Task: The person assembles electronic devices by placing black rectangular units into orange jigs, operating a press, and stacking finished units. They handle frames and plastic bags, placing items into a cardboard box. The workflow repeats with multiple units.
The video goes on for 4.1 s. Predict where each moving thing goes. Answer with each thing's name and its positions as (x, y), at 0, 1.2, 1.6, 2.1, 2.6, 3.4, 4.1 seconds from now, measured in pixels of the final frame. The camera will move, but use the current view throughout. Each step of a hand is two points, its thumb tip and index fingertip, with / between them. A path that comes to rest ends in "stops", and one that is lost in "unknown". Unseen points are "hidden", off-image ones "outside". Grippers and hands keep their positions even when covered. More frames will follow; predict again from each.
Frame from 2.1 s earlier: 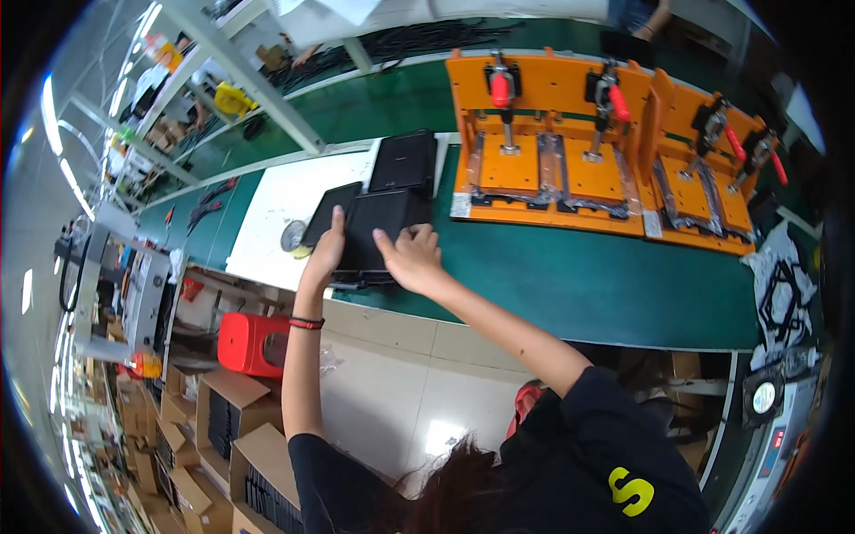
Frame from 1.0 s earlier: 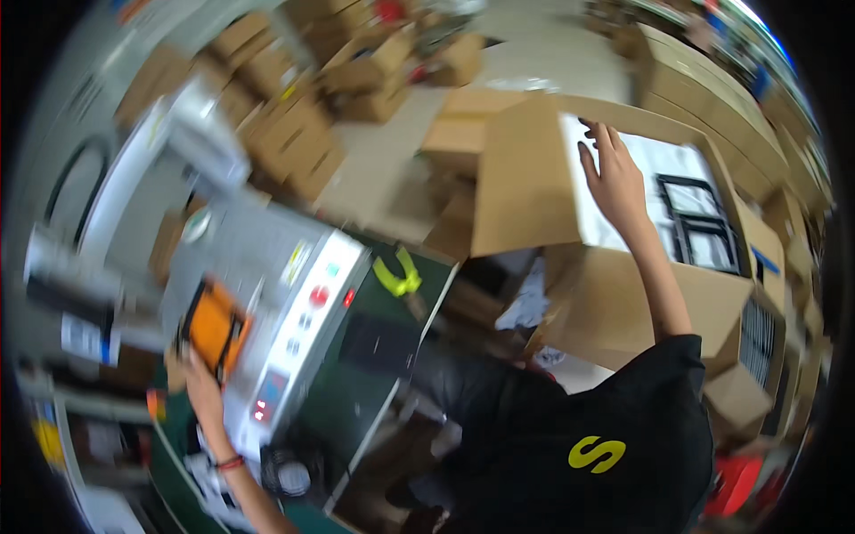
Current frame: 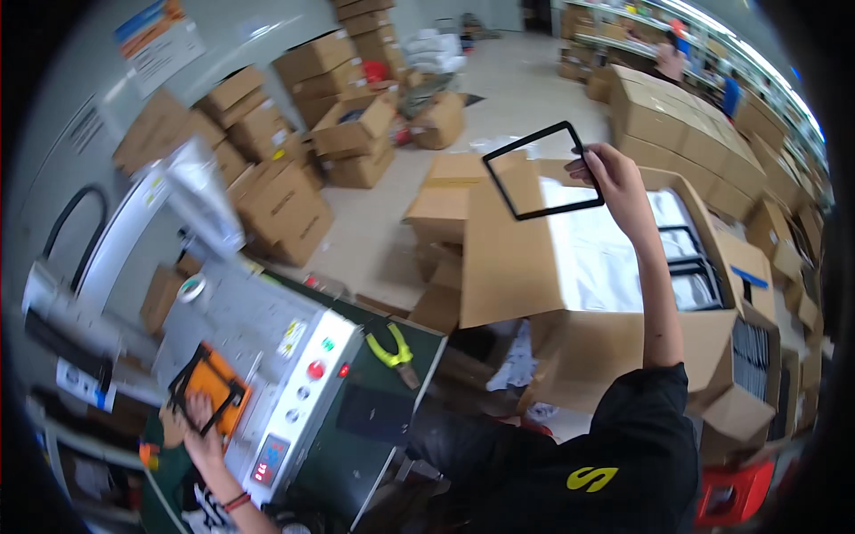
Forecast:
black plastic frame: (204, 390) outside outside outside (330, 521) outside outside
black plastic frame: (542, 171) (212, 388) (210, 396) (200, 382) stops
black tablet back panel: (374, 414) (374, 414) (374, 414) (374, 414) (374, 414) (372, 414) (329, 531)
left hand: (175, 407)/(188, 392) outside outside outside outside/(304, 533) outside/(340, 511) outside/(318, 518)
right hand: (592, 154)/(581, 157) (233, 411)/(233, 400) (252, 418)/(230, 399) (349, 369)/(337, 338) (322, 439)/(269, 436) (395, 448)/(363, 413) outside/(325, 522)

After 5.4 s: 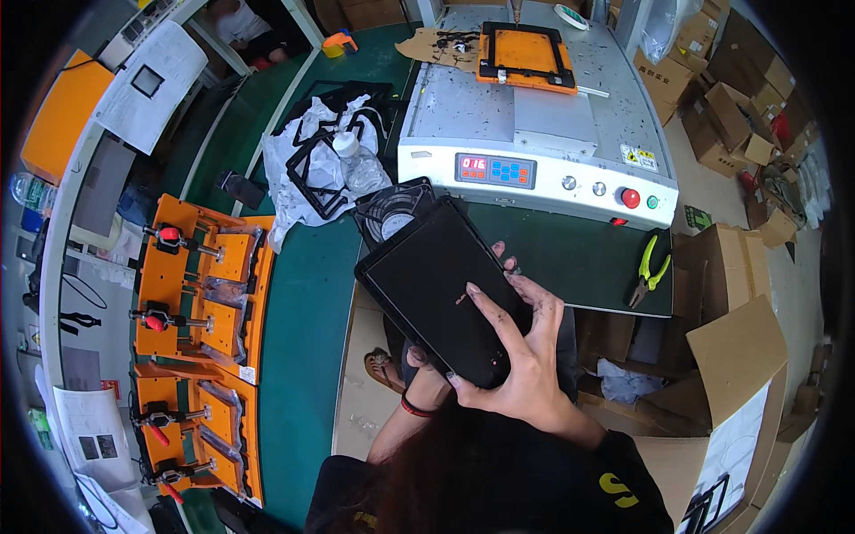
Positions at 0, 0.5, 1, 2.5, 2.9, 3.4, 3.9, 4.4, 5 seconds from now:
black plastic frame: (444, 294) (442, 296) (442, 301) (276, 310) (302, 288) (271, 273) (302, 302) (306, 293) (240, 265)
black tablet back panel: (448, 294) (447, 296) (446, 299) (289, 306) (314, 287) (281, 273) (311, 301) (314, 291) (243, 263)
red-handled toggle clamp: (171, 238) (171, 238) (171, 238) (171, 238) (171, 238) (161, 221) (151, 230) stops
clear plastic bag: (240, 262) (240, 262) (240, 262) (240, 262) (240, 262) (240, 262) (240, 260) (246, 265) (321, 329)
black tablet shell: hidden hidden hidden hidden hidden (225, 266) (225, 266) (240, 263) (320, 331)
left hand: (436, 298)/(477, 247) (441, 292)/(480, 248) (442, 288)/(481, 248) (284, 330)/(270, 323) (191, 210)/(174, 192) (125, 182)/(119, 195) (257, 271)/(249, 267) (260, 258)/(260, 260) (345, 374)/(341, 369)
right hand: (459, 377)/(476, 291) (460, 376)/(476, 292) (456, 373)/(475, 292) (348, 328)/(349, 333) (361, 302)/(359, 310) (323, 287)/(326, 297) (359, 309)/(360, 319) (374, 300)/(371, 310) (283, 251)/(291, 264)

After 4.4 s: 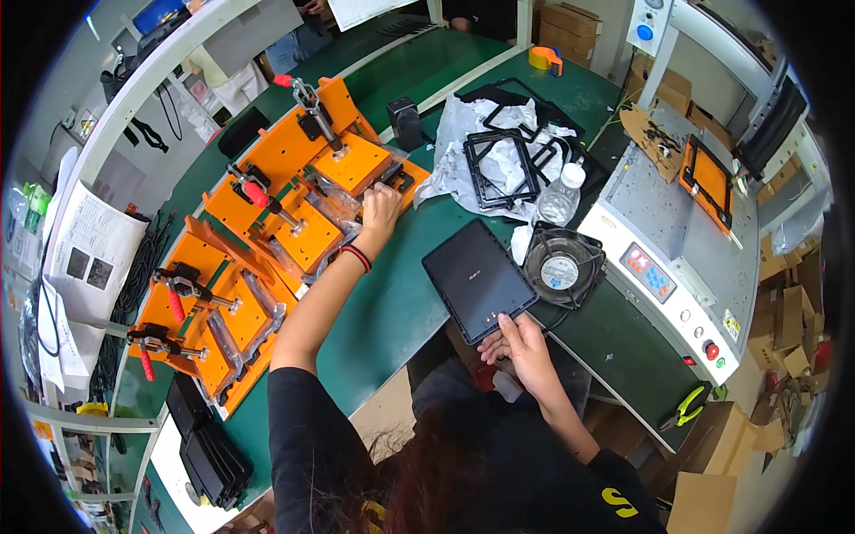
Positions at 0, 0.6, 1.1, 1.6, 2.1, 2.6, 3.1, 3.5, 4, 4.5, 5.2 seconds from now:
black plastic frame: (480, 280) (417, 206) (367, 190) (371, 193) (363, 195) (363, 195) (363, 195) (363, 195) hidden hidden hidden
black tablet back panel: (480, 280) (417, 206) (367, 190) (371, 193) (363, 195) (363, 195) (363, 195) (363, 195) hidden hidden hidden
clear plastic bag: (363, 195) (417, 303) (388, 318) (388, 318) (392, 319) (375, 313) (363, 302) (385, 292) (391, 209) (372, 202) (370, 195)
black tablet shell: (367, 191) (420, 305) (394, 310) stops
left hand: (385, 198)/(382, 200) (415, 357)/(415, 350) (356, 365)/(345, 364) (351, 339)/(337, 337) (351, 321)/(342, 312) (334, 319)/(324, 302) (315, 306)/(307, 290) (323, 275)/(312, 265) (365, 215)/(339, 200) (351, 198)/(319, 180) (334, 193)/(312, 175)
right hand: (503, 314)/(489, 319) (444, 216)/(439, 232) (386, 184)/(387, 197) (383, 192)/(397, 214) (426, 283)/(434, 280) (408, 276)/(413, 269) (404, 282)/(400, 259) (404, 232)/(405, 247) (411, 172)/(411, 169) (406, 166)/(404, 162) (425, 159)/(423, 150)

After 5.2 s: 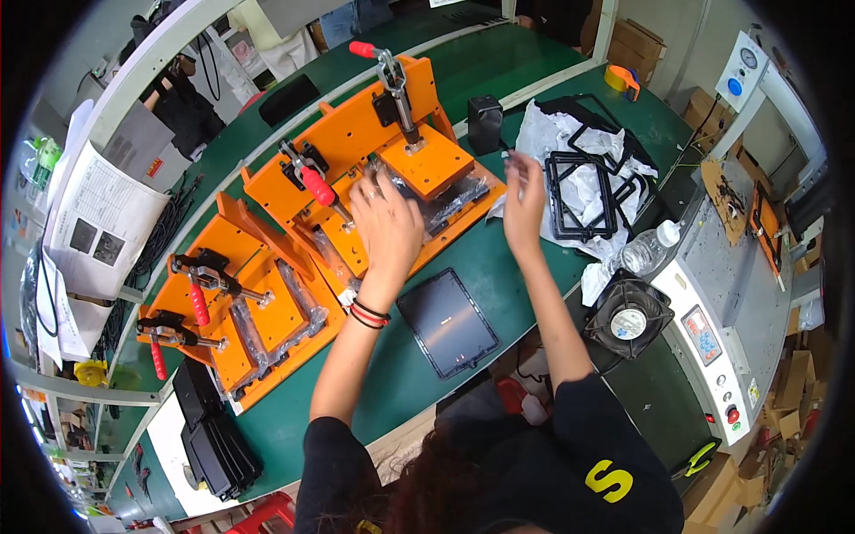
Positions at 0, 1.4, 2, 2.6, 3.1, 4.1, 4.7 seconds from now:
black plastic frame: hidden hidden hidden hidden outside (687, 494) (698, 456)
left hand: (404, 190)/(380, 164) (395, 396)/(369, 379) (474, 355)/(486, 335) (649, 525)/(662, 513) (675, 446)/(683, 437) (616, 388)/(625, 383) (713, 278)/(716, 264)
right hand: (512, 171)/(511, 159) (431, 375)/(471, 321) (512, 370)/(562, 326) (702, 518)/(719, 521) outside (665, 497)/(667, 491) (667, 470)/(669, 463)

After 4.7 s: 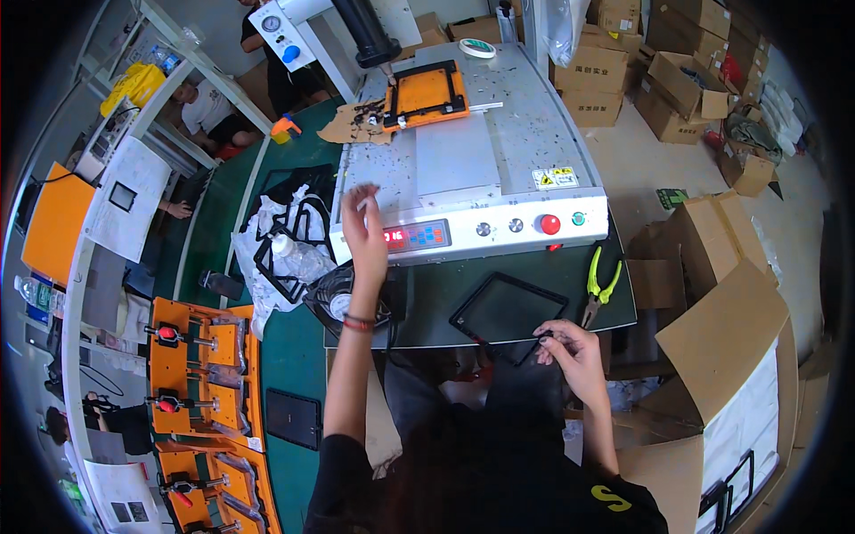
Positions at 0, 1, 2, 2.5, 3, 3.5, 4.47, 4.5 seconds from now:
black plastic frame: (427, 92) (427, 92) (429, 106) (432, 108) (339, 155) (280, 387) (411, 328) (431, 328)
black plastic frame: (509, 318) (496, 313) (496, 317) (489, 316) (517, 193) (437, 133) (419, 115) (419, 115)
left hand: (369, 200)/(366, 187) (365, 182)/(360, 177) (455, 115)/(380, 107) (471, 110)/(388, 91) (377, 219)/(275, 174) (312, 419)/(254, 392) (425, 384)/(366, 321) (441, 385)/(384, 319)
right hand: (543, 340)/(538, 332) (520, 344)/(523, 328) (508, 361)/(517, 345) (501, 361)/(508, 346) (514, 272)/(533, 251) (428, 168)/(440, 150) (529, 270)/(565, 214) (507, 303)/(547, 228)

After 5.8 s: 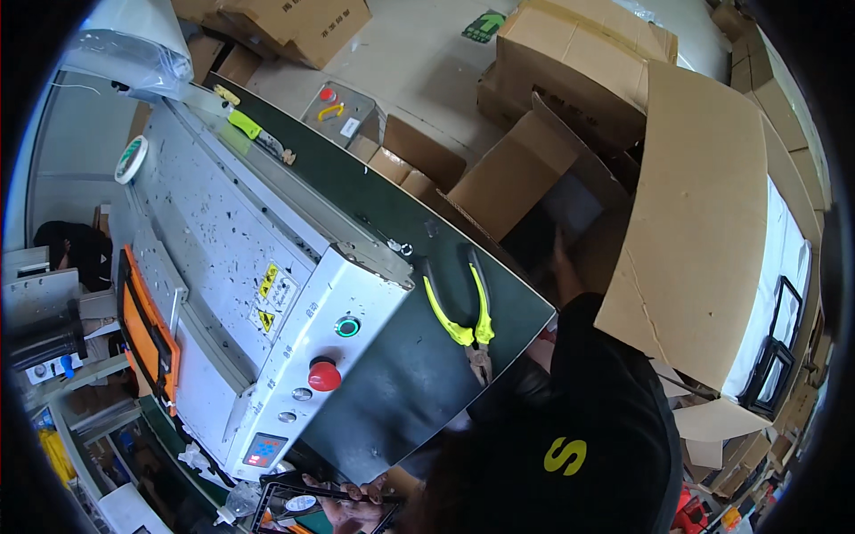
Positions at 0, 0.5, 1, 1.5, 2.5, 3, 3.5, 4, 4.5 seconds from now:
black plastic frame: (327, 507) (322, 487) (325, 477) (332, 470) (327, 504) (325, 519) outside outside (341, 517)
stack of black back panels: (532, 238) (531, 235) (531, 238) (530, 238) (527, 232) (560, 212) (567, 168) (400, 468) (398, 443)
left hand: outside/(298, 471) (315, 533)/(303, 448) (312, 527)/(311, 441) (319, 523)/(316, 433) unknown
right hand: (547, 239)/(557, 238) (532, 247)/(547, 242) (529, 250)/(548, 242) (521, 246)/(546, 234) (531, 239)/(564, 219) (555, 220)/(593, 213) (589, 180)/(568, 159) (437, 477)/(420, 489) (415, 445)/(410, 471)

